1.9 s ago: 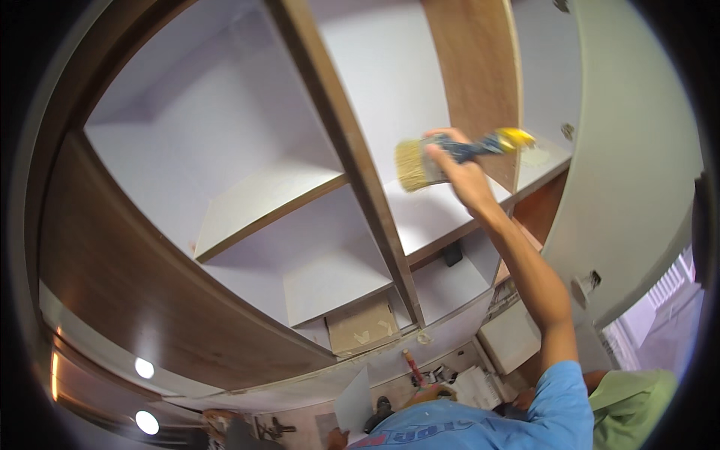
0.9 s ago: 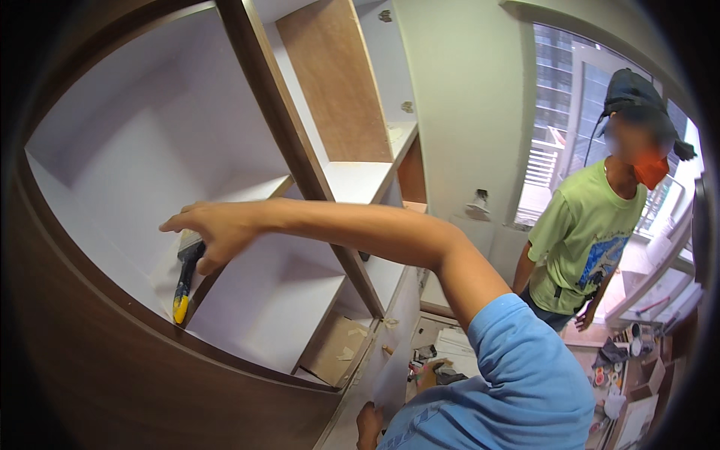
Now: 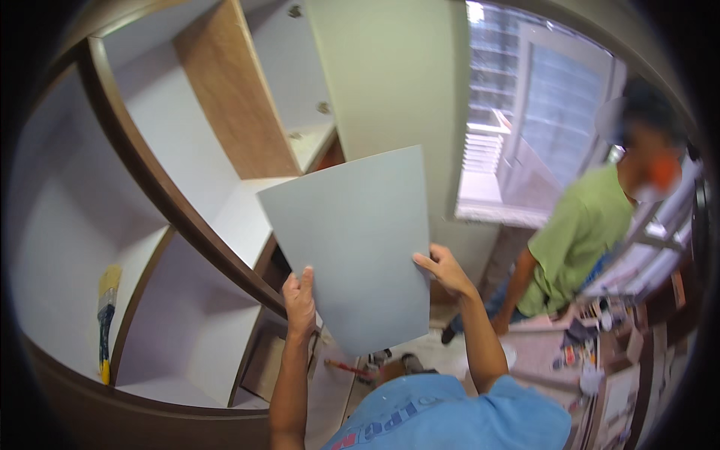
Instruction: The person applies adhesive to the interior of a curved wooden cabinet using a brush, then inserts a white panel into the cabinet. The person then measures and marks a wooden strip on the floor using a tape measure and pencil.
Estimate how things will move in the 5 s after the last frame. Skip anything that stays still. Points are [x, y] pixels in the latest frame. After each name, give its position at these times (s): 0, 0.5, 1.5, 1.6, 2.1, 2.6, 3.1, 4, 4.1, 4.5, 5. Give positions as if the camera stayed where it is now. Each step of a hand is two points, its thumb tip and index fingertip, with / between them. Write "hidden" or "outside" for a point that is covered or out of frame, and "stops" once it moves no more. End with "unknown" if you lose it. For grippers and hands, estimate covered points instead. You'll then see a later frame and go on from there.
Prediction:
white laminate panel with gray back: [358, 245] [310, 56] [278, 72] [278, 69] [270, 77] [257, 85] [242, 89] [252, 107] [254, 112] [252, 113] [243, 108]
left hand: [308, 267]/[318, 267] [254, 64]/[232, 62] [238, 71]/[211, 74] [236, 71]/[212, 76] [229, 67]/[209, 74] [230, 63]/[207, 70] [223, 68]/[199, 78] [218, 74]/[197, 76] stops
right hand: [418, 251]/[411, 245] [377, 67]/[370, 67] [326, 65]/[319, 65] [321, 62]/[315, 63] [299, 56]/[297, 58] [280, 66]/[276, 66] [262, 77]/[278, 52] [272, 186]/[266, 182] [265, 191]/[253, 183] [271, 189]/[259, 178] [258, 191]/[246, 180]

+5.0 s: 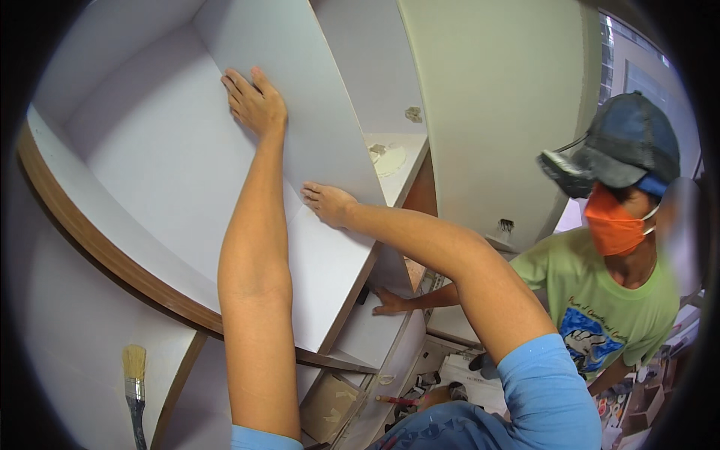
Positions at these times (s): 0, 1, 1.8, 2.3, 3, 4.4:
white laminate panel with gray back: [302, 112] [295, 93] [291, 114] [283, 104] [277, 89] [286, 109]
left hand: [257, 70]/[229, 72] [256, 8]/[213, 18] [244, 6]/[208, 14] [262, 91]/[233, 91] [280, 96]/[254, 116] [242, 79]/[211, 96]
right hand: [322, 218]/[307, 201] [328, 217]/[312, 198] [399, 227]/[412, 199] [362, 213]/[374, 197] [446, 281]/[460, 256] [488, 375]/[492, 368]

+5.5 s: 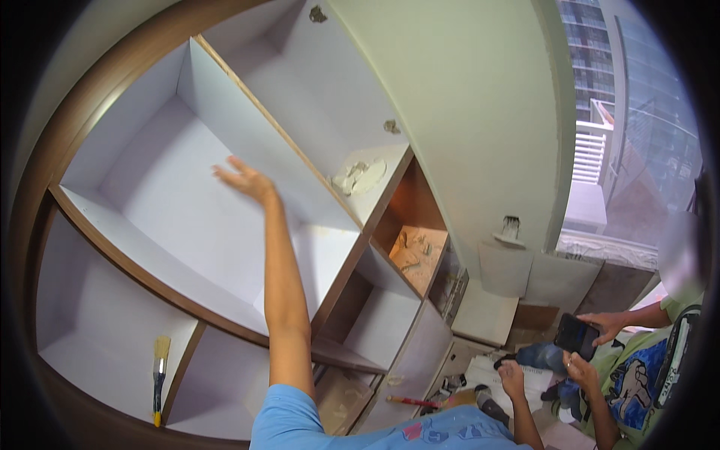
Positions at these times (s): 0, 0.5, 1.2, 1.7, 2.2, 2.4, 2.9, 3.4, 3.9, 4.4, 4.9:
white laminate panel with gray back: [259, 152] [269, 163] [255, 172] [261, 151] [269, 140] [268, 142] [263, 138] [291, 177] [299, 180] [302, 168] [302, 182]
left hand: [231, 158]/[215, 169] [245, 80]/[201, 94] [221, 91]/[189, 98] [213, 90]/[195, 100] [198, 76]/[179, 95] [193, 72]/[174, 93] [193, 73]/[175, 92] [238, 143]/[222, 141] [296, 205]/[287, 212] [298, 202]/[288, 210] [309, 199]/[286, 212]
right hand: [500, 370]/[503, 365] [500, 361]/[502, 357] [503, 368]/[505, 362] [509, 369]/[511, 363] [521, 371]/[526, 364] [483, 315]/[487, 304] [268, 165]/[246, 143] [264, 162]/[237, 141] [275, 171]/[251, 154] [257, 166]/[235, 151] [263, 162]/[237, 139]

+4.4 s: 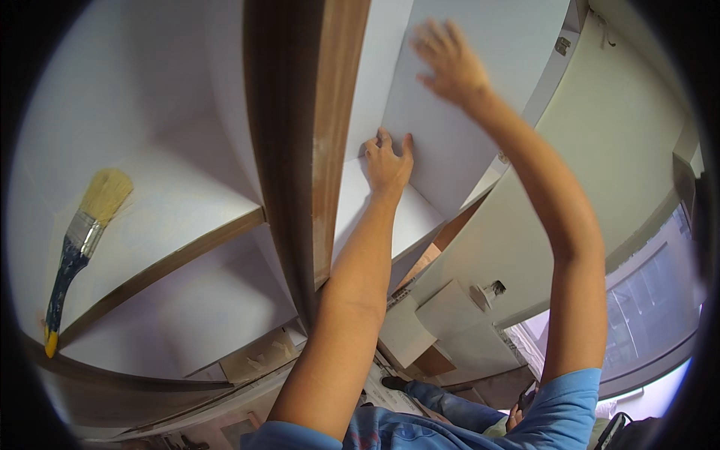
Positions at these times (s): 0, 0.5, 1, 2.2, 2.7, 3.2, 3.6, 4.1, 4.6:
white laminate panel with gray back: [450, 118] [442, 129] [428, 69] [357, 89] [403, 94] [396, 99] [442, 66] [458, 60] [447, 64]
left hand: [408, 136]/[379, 129] [422, 144]/[374, 129] [408, 142]/[367, 126] [377, 133]/[362, 129] [381, 131]/[364, 125] [375, 126]/[359, 132] [377, 131]/[375, 132] [399, 136]/[376, 134] [414, 145]/[380, 131]
right hand: [420, 72]/[415, 39] [449, 84]/[451, 40] [428, 204]/[435, 178] [395, 321]/[409, 307] [429, 213]/[441, 202] [401, 218]/[401, 186] [403, 145]/[393, 106] [445, 102]/[452, 55] [502, 59]/[513, 45]

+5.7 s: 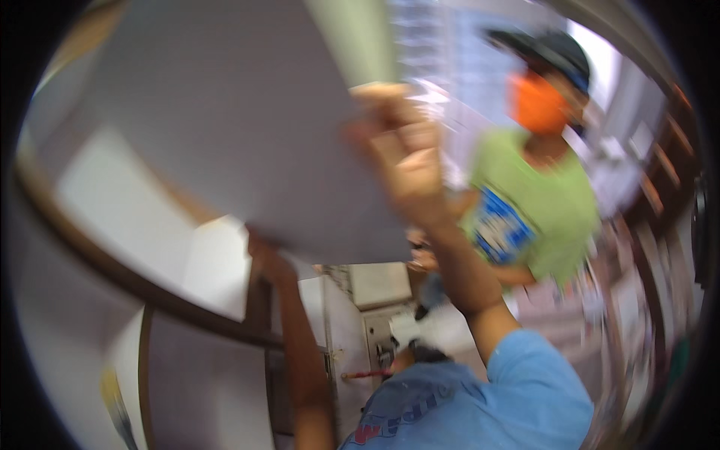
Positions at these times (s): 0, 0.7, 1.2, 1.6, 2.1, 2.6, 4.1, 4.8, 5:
white laminate panel with gray back: [253, 135] [499, 412] [499, 431] outside outside [546, 433] [559, 293] [569, 242] [565, 228]
left hand: [250, 238]/[251, 224] [348, 387]/[344, 392] [415, 364]/[410, 365] [398, 367]/[387, 366] [493, 365]/[485, 364] [493, 380]/[483, 392] [555, 286]/[557, 287] [567, 243]/[566, 246] [564, 230]/[563, 233]
right hand: [353, 132]/[346, 103] [484, 410]/[485, 407] outside outside outside outside [602, 378]/[599, 381] [608, 336]/[605, 342] [608, 302]/[604, 305]

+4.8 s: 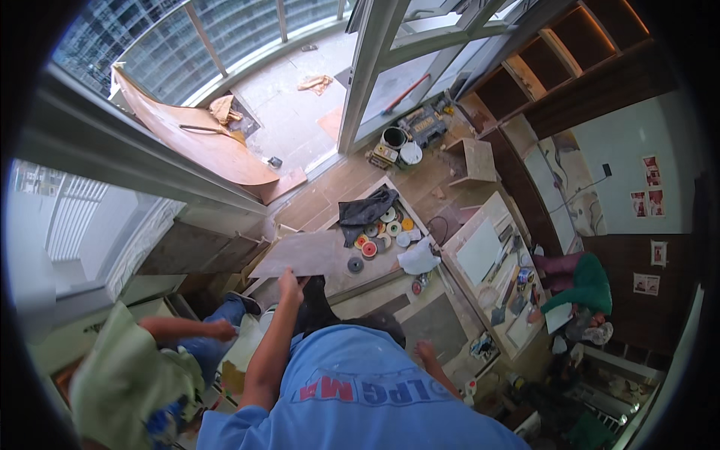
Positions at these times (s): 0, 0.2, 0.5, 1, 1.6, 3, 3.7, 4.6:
white laminate panel with gray back: [298, 255] [291, 236] [281, 246] [303, 317] [347, 415] [330, 421] [291, 394] [286, 390]
left hand: [289, 267]/[294, 263] [281, 244]/[286, 240] [277, 251]/[280, 245] [307, 339]/[305, 331] [358, 430]/[352, 424] outside [335, 429]/[336, 429] [326, 424]/[326, 428]
right hand: [416, 339]/[414, 342] [396, 318]/[394, 316] [392, 230]/[392, 232] [284, 172]/[284, 171] [320, 424]/[332, 411] [348, 424]/[346, 419] [295, 392]/[295, 386] [331, 395]/[322, 393]

